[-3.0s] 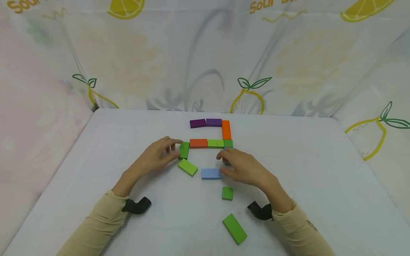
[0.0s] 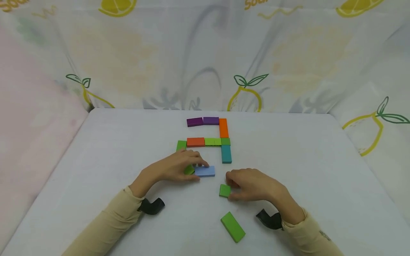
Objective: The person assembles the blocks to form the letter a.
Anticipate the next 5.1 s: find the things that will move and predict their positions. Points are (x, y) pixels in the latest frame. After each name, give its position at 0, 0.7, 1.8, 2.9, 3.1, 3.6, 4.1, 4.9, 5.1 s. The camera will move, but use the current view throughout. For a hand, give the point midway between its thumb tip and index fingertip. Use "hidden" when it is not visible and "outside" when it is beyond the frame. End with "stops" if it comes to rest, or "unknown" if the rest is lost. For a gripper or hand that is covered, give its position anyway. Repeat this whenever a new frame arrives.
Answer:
small green square block: (225, 191) (223, 172) (223, 167) stops
left hand: (200, 174) (199, 175) (202, 174) (186, 173) (187, 172) (188, 171) (190, 159) (180, 146) (180, 147)
right hand: (227, 194) (225, 178) (225, 173) stops

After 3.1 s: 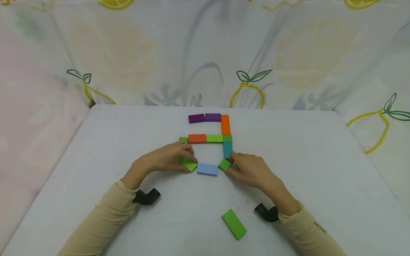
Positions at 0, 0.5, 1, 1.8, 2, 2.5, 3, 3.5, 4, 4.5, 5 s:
green rectangular block: (183, 141) (183, 141) (183, 150) stops
long green rectangular block: (234, 224) (234, 224) (234, 224) (234, 224) (234, 224) (234, 224) (234, 224) (234, 225) (234, 224) (235, 210) (234, 207)
left hand: (188, 170) (190, 169) (192, 156) (181, 143) stops
right hand: (226, 169) (226, 169) (226, 169) (226, 170) (226, 170) (228, 187) (228, 205) (228, 219) (228, 222) (228, 212) (226, 209)

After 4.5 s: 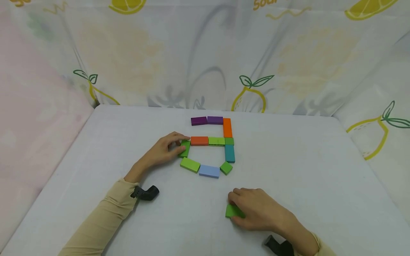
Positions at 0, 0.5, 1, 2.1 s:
long green rectangular block: (236, 212) (236, 209) (235, 199) (237, 183)
right hand: (229, 213) (227, 211) (227, 200) (230, 185)

